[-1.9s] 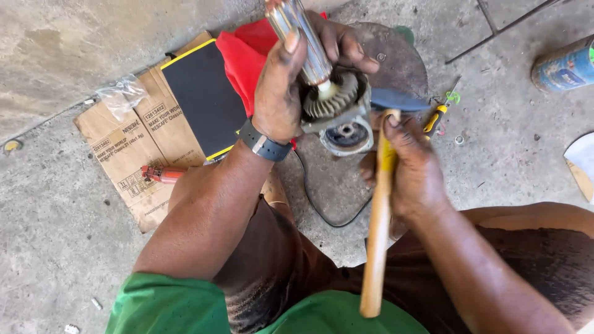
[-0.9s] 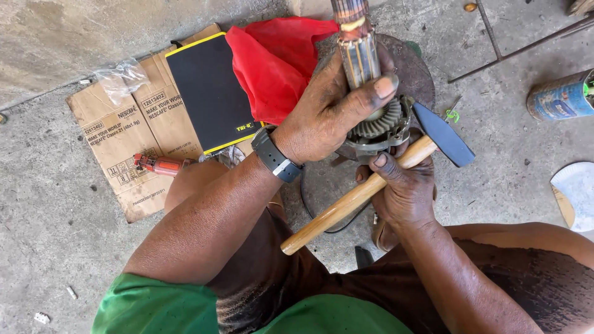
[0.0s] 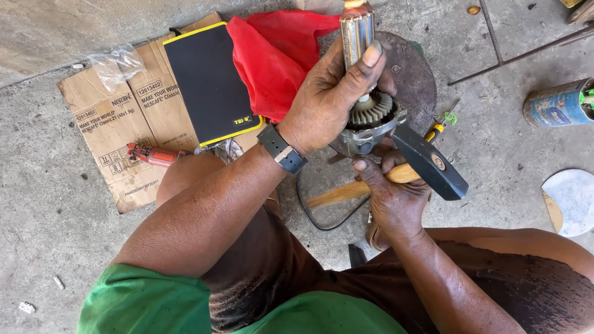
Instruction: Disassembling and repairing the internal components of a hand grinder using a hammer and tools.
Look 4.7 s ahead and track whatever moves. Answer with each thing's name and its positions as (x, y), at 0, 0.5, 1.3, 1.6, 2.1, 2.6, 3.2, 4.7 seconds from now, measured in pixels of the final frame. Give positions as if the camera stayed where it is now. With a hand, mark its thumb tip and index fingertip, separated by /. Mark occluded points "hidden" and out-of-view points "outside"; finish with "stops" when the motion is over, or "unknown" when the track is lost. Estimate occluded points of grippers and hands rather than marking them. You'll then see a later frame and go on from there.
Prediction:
wooden-handled hammer: (399, 174) (445, 201) (401, 172) (414, 172) (471, 125) (455, 113) (463, 136) (480, 122)
grinder armature with metal gear housing: (365, 93) (357, 90) (359, 95) (362, 92) (397, 96) (383, 138) (381, 127) (421, 123)
left hand: (375, 58)/(382, 65) (375, 92)/(374, 36) (357, 65)/(372, 65) (363, 64)/(364, 75) (358, 90)/(374, 130) (373, 86)/(393, 94) (356, 72)/(411, 114) (408, 120)/(408, 137)
right hand: (362, 160)/(387, 178) (437, 196)/(429, 151) (385, 143)/(386, 131) (409, 139)/(412, 110) (437, 101)/(445, 99) (405, 106)/(421, 99) (455, 91)/(438, 95) (480, 80)/(487, 77)

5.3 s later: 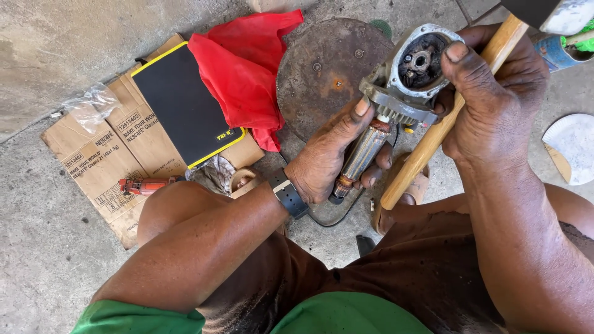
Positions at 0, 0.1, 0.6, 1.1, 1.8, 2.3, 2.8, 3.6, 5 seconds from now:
wooden-handled hammer: (458, 104) (457, 105) (452, 106) (471, 96) (449, 104) (435, 110) (428, 117) (438, 126) (468, 138)
grinder armature with metal gear housing: (392, 107) (392, 106) (389, 109) (387, 110) (374, 122) (369, 124) (370, 130) (249, 116) (269, 112)
left hand: (363, 103)/(384, 131) (362, 102)/(386, 131) (355, 103)/(384, 138) (371, 141)/(390, 91) (393, 164)/(379, 75) (388, 161)/(374, 98) (380, 172)/(377, 102) (275, 131)/(252, 98) (294, 135)/(273, 91)
right hand: (451, 48)/(457, 47) (452, 48)/(457, 48) (449, 52)/(452, 48) (437, 76)/(459, 63) (409, 105)/(423, 85) (402, 92)/(413, 80) (395, 100)/(404, 83) (413, 72)/(416, 81) (456, 98)/(450, 91)

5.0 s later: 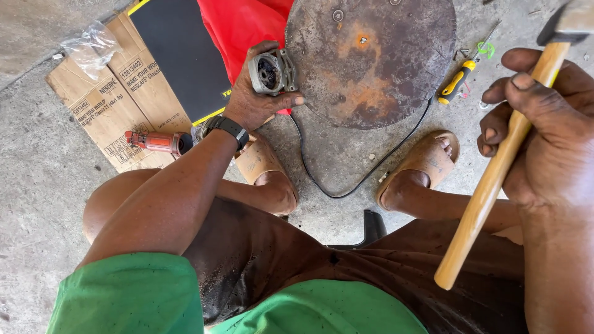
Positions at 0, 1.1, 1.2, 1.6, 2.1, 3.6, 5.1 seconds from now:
wooden-handled hammer: (515, 135) (426, 134) (426, 135) (417, 119) (385, 96) hidden hidden
grinder armature with metal gear housing: (273, 73) (278, 71) (277, 75) (249, 102) (182, 230) (335, 182) (335, 186)
left hand: (300, 102)/(279, 46) (303, 99)/(282, 51) (299, 104)/(281, 54) (274, 135)/(250, 69) (186, 301)/(220, 185) (243, 114)/(364, 158) (265, 72)/(367, 143)
right hand: (513, 79)/(507, 67) (405, 86)/(410, 72) (403, 88)/(409, 76) (392, 83)/(412, 55) (371, 74)/(378, 37) (336, 213)/(365, 166) (350, 224)/(360, 195)

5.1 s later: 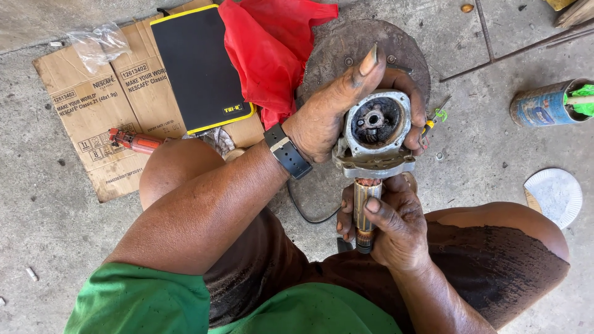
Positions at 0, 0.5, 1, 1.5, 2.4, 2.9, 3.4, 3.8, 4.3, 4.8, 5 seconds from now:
grinder armature with metal gear housing: (373, 161) (366, 177) (371, 169) (377, 154) (391, 151) (388, 150) (414, 150) (397, 147) (380, 136) (325, 66) (299, 43)
left hand: (372, 54)/(417, 119) (376, 99)/(416, 148) (390, 76)/(422, 139) (383, 49)/(408, 99) (389, 77)/(390, 113) (378, 87)/(380, 113) (358, 100)/(372, 80) (342, 179)/(400, 132) (387, 157)/(396, 125) (352, 77)/(346, 61) (321, 45)/(315, 33)
right hand: (370, 204)/(375, 186) (370, 201)/(355, 184) (373, 194)/(351, 176) (392, 173)/(350, 161) (419, 160)/(365, 163) (415, 156)/(363, 162) (433, 156)/(383, 155) (418, 152)/(383, 145) (407, 141)/(343, 158) (424, 109)/(405, 116) (430, 120)/(430, 113)

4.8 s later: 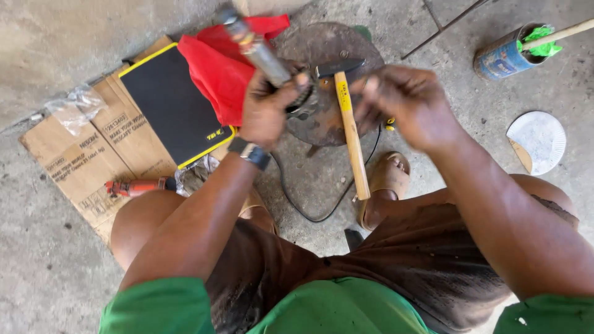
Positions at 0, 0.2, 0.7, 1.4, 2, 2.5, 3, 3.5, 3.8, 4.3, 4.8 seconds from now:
wooden-handled hammer: (349, 121) (349, 121) (357, 119) (433, 66) (381, 81) (400, 63) (392, 72) (368, 83) (425, 59) (388, 87) (350, 100)
grinder armature with metal gear housing: (278, 76) (247, 64) (231, 46) (292, 42) (276, 45) (273, 43) (268, 50) (269, 50) (263, 43) (261, 55) (273, 61)
left hand: (305, 80)/(297, 66) (266, 61)/(259, 51) (251, 30)/(249, 33) (321, 34)/(299, 45) (297, 22)/(305, 30) (294, 20)/(297, 43) (290, 17)/(292, 32) (281, 18)/(287, 41) (268, 6)/(279, 33) (252, 7)/(276, 48) (251, 15)/(284, 56)
right hand: (372, 94)/(360, 103) (396, 97)/(394, 90) (349, 130)/(357, 119) (423, 88)/(430, 59) (383, 100)/(388, 54) (395, 82)/(405, 22) (397, 99)/(400, 55) (380, 102)/(378, 56) (411, 69)/(412, 27) (382, 99)/(386, 66) (318, 116)/(325, 92)

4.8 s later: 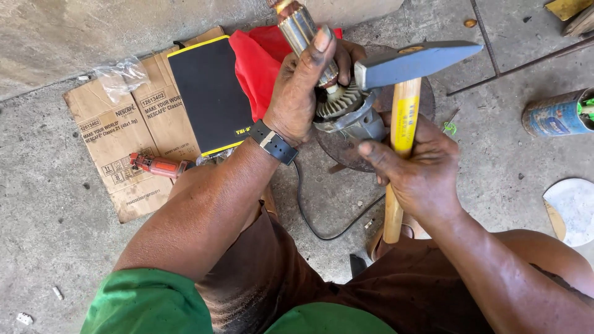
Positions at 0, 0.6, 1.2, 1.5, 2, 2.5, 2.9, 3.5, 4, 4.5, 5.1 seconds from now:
wooden-handled hammer: (402, 139) (392, 128) (411, 121) (405, 128) (403, 129) (392, 121) (443, 126) (399, 135) (412, 127) (414, 125) (391, 134)
grinder armature with metal gear housing: (330, 83) (352, 98) (359, 93) (363, 92) (348, 92) (360, 97) (336, 68) (336, 57) (331, 58) (324, 53) (315, 53)
left hand: (325, 37)/(344, 81) (379, 117)/(369, 88) (389, 105)/(382, 55) (390, 101)/(386, 63) (384, 79)/(363, 99) (396, 98)/(378, 103) (371, 57)/(368, 49) (370, 32)/(343, 58) (351, 28)/(330, 56) (346, 22)/(323, 56) (333, 20)/(338, 37)
right hand: (362, 147)/(373, 124) (367, 127)/(378, 127) (388, 116)/(396, 128) (384, 110)/(393, 130) (383, 112)/(388, 112) (378, 95)/(373, 101) (439, 116)/(439, 118) (400, 146)/(404, 113) (409, 146)/(424, 105) (411, 145)/(428, 105) (392, 146)/(394, 115)

